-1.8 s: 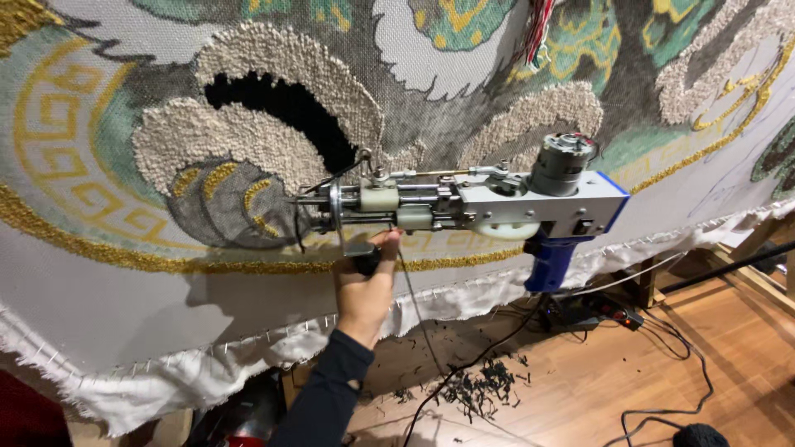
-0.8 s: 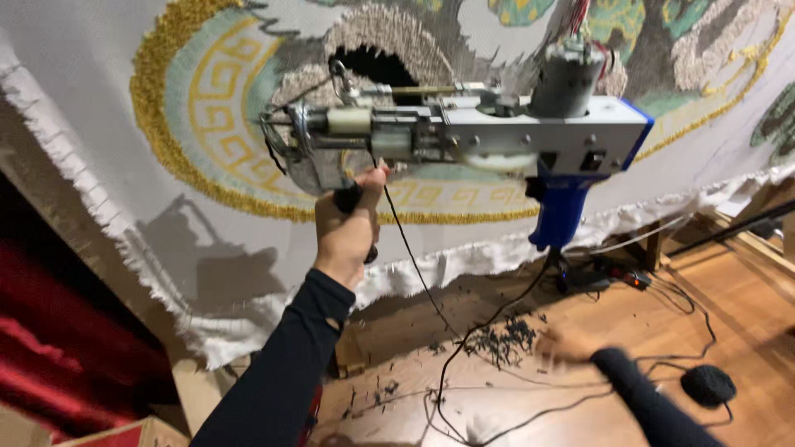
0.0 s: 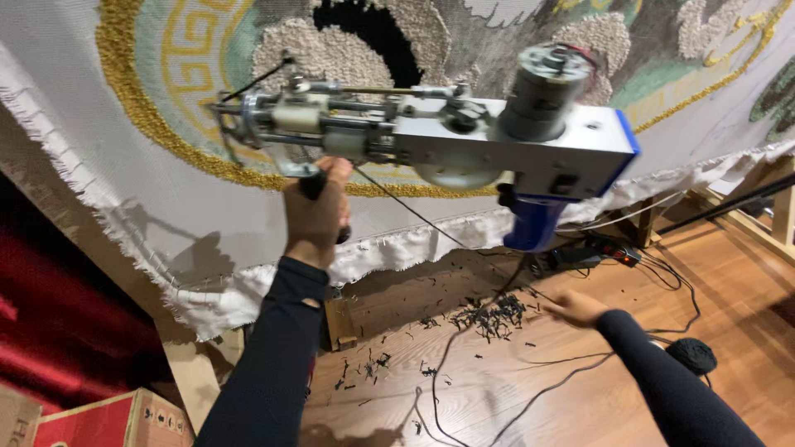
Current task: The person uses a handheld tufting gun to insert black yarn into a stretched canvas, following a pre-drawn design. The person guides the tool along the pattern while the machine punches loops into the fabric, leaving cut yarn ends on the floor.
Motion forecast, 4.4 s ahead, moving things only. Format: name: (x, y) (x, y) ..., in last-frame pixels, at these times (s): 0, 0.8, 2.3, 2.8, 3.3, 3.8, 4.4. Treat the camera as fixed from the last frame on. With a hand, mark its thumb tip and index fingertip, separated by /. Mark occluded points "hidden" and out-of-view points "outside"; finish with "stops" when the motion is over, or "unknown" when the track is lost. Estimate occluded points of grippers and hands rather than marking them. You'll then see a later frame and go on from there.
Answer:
tufting gun: (460, 139) (435, 155) (397, 141) (459, 142) (534, 164) (535, 168) (498, 170)
black yarn strand: (445, 236) (397, 218) (372, 219) (394, 260) (419, 254) (406, 266) (380, 269)
left hand: (344, 164)/(346, 160) (338, 173)/(346, 174) (312, 173)/(315, 173) (370, 174)/(375, 178) (428, 187)/(431, 188) (424, 176)/(432, 182) (398, 211)/(401, 217)
right hand: (538, 305)/(550, 316) outside/(712, 10) (759, 221)/(745, 225) (624, 166)/(549, 164) (594, 198)/(553, 208) (605, 195)/(549, 210) (574, 195)/(520, 223)

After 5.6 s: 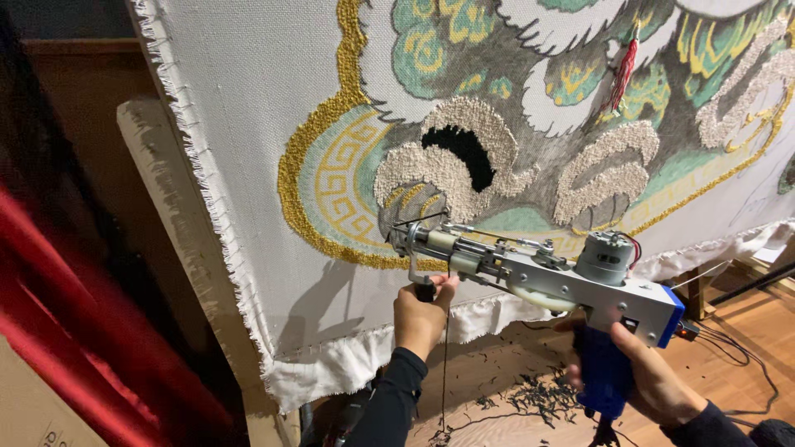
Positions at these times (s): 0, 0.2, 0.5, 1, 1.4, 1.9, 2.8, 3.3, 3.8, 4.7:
tufting gun: (553, 282) (547, 279) (543, 289) (530, 296) (528, 298) (528, 297) (525, 290) (513, 287) (499, 286) (531, 296)
left hand: (453, 282)/(445, 284) (450, 282)/(441, 285) (451, 286)/(440, 285) (442, 289)/(439, 292) (441, 292)/(441, 298) (439, 294)/(437, 301) (438, 292)/(433, 299) (438, 285)/(433, 295) (431, 278)/(430, 286) (448, 294)/(446, 301)
right hand: (616, 324)/(566, 326) (606, 324)/(560, 332) (596, 333)/(563, 357) (570, 349)/(546, 351) (569, 347)/(542, 348) (573, 345)/(552, 353) (571, 335)/(548, 353) (552, 329)/(531, 338) (523, 333)/(521, 343) (582, 343)/(559, 355)

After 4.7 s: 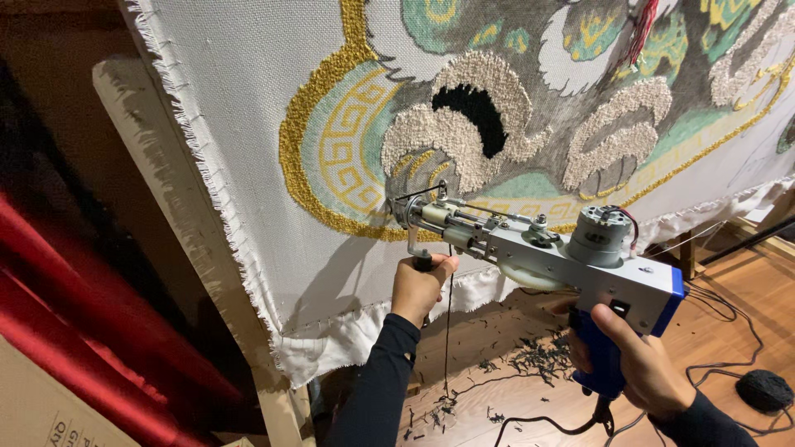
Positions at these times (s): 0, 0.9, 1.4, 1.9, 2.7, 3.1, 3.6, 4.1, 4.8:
tufting gun: (547, 261) (530, 254) (526, 253) (523, 254) (501, 258) (501, 252) stops
black yarn strand: (447, 325) (443, 325) (439, 323) (437, 324) (429, 326) (429, 323) (434, 320) (435, 319) (442, 311)
left hand: (456, 259)/(453, 267) (447, 255)/(444, 260) (444, 259)/(439, 266) (444, 261)/(436, 268) (415, 245)/(404, 270) (407, 236)/(400, 257) (413, 233)/(397, 254) (414, 233)/(408, 255) (412, 229)/(407, 251)
right hand: (601, 309)/(574, 321) (575, 303)/(554, 313) (567, 301)/(542, 307) (563, 301)/(542, 309) (511, 317)/(513, 303) (503, 313)/(517, 334) (508, 313)/(522, 335) (528, 304)/(515, 311) (525, 295)/(511, 306)

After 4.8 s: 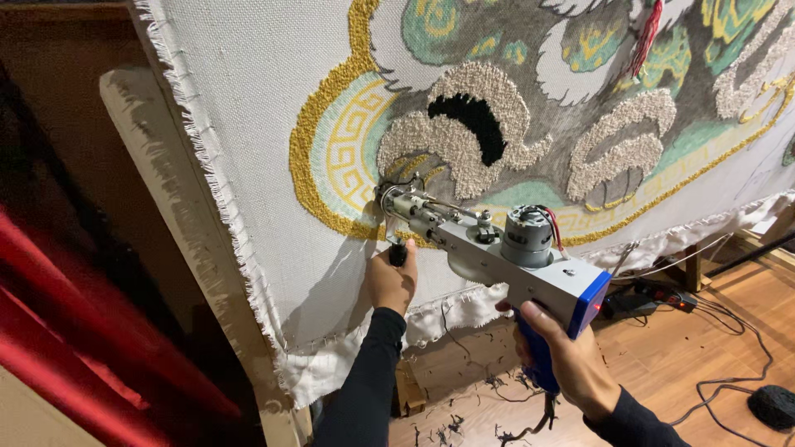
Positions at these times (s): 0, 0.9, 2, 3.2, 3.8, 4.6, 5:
tufting gun: (504, 261) (504, 252) (510, 252) (563, 265) (589, 261) (543, 266) (544, 265)
black yarn strand: (445, 323) (436, 314) (434, 311) (455, 348) (462, 348) (442, 349) (441, 349)
left hand: (414, 241)/(409, 263) (413, 233)/(407, 256) (414, 231)/(409, 254) (465, 261)/(453, 266) (475, 261)/(475, 264) (450, 284)/(456, 292) (450, 283)/(455, 290)
right hand: (527, 305)/(514, 317) (527, 299)/(522, 321) (538, 297)/(515, 310) (641, 311)/(571, 318) (679, 308)/(598, 310) (614, 304)/(556, 322) (612, 303)/(555, 322)

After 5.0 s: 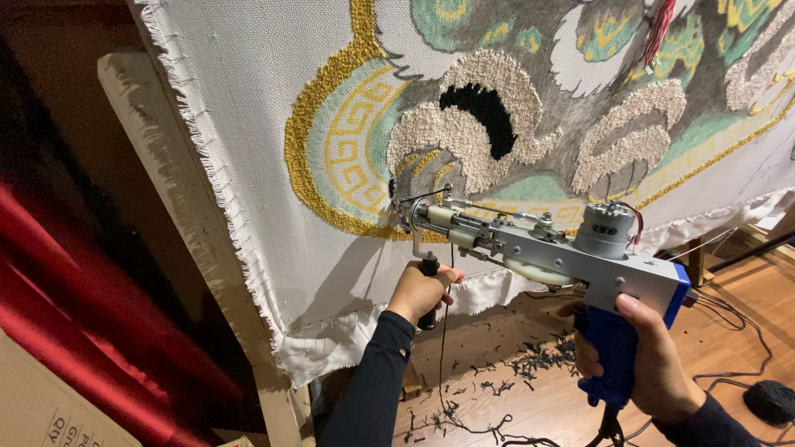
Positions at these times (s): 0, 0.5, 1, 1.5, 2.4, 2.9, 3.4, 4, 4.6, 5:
tufting gun: (553, 256) (554, 255) (559, 258) (552, 254) (522, 252) (510, 249) (512, 247) (515, 246) (517, 241) (521, 235)
black yarn strand: (443, 338) (449, 336) (451, 335) (444, 334) (435, 331) (430, 325) (472, 307) (474, 325) (475, 312) (480, 311)
left hand: (455, 272)/(460, 279) (463, 267)/(461, 277) (466, 265)/(464, 285) (460, 260)/(461, 277) (436, 245)/(436, 253) (428, 240)/(427, 243) (428, 233)/(427, 235) (428, 231)/(429, 232) (428, 225)/(428, 229) (430, 219)/(432, 226)
right hand: (623, 298)/(562, 315) (624, 298)/(563, 315) (633, 297)/(574, 315) (623, 296)/(564, 313) (566, 293)/(535, 310) (549, 293)/(526, 309) (548, 291)/(519, 307) (552, 289)/(524, 308) (555, 284)/(524, 306) (560, 277)/(526, 299)

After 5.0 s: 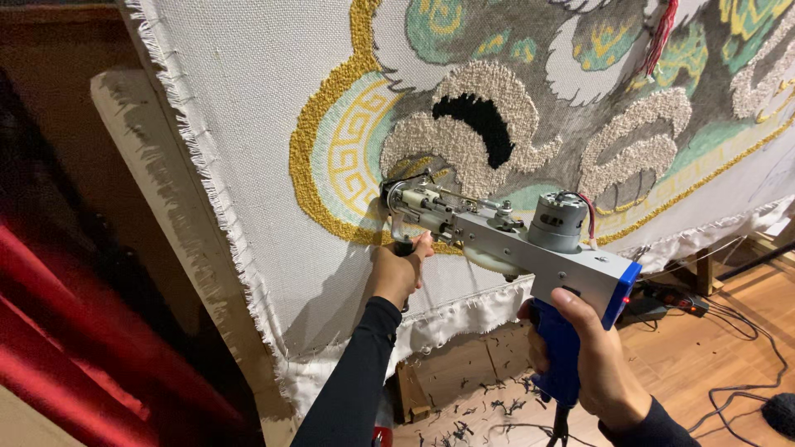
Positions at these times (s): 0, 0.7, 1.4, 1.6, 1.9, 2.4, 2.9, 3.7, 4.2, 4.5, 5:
tufting gun: (519, 251) (521, 247) (523, 248) (523, 248) (532, 248) (575, 258) (593, 266) (553, 288) (545, 284) (536, 278) (517, 272)
black yarn strand: (482, 329) (461, 321) (474, 318) (507, 320) (470, 322) (472, 332) (485, 346) (461, 367) (456, 365) (451, 361) (450, 355)
left hand: (428, 236)/(430, 243) (428, 230)/(430, 243) (429, 227)/(432, 241) (429, 227)/(430, 235) (437, 239)/(433, 232) (474, 253)/(476, 259) (481, 256)/(481, 257) (463, 290)/(464, 302) (457, 291)/(457, 301) (451, 284)/(452, 292) (439, 265)/(444, 275)
right hand: (560, 293)/(526, 317) (560, 291)/(528, 313) (564, 292)/(528, 313) (566, 292)/(522, 311) (578, 295)/(529, 306) (654, 314)/(586, 323) (679, 324)/(603, 334) (624, 333)/(565, 346) (613, 330)/(559, 344) (599, 323)/(553, 339) (565, 315)/(533, 332)

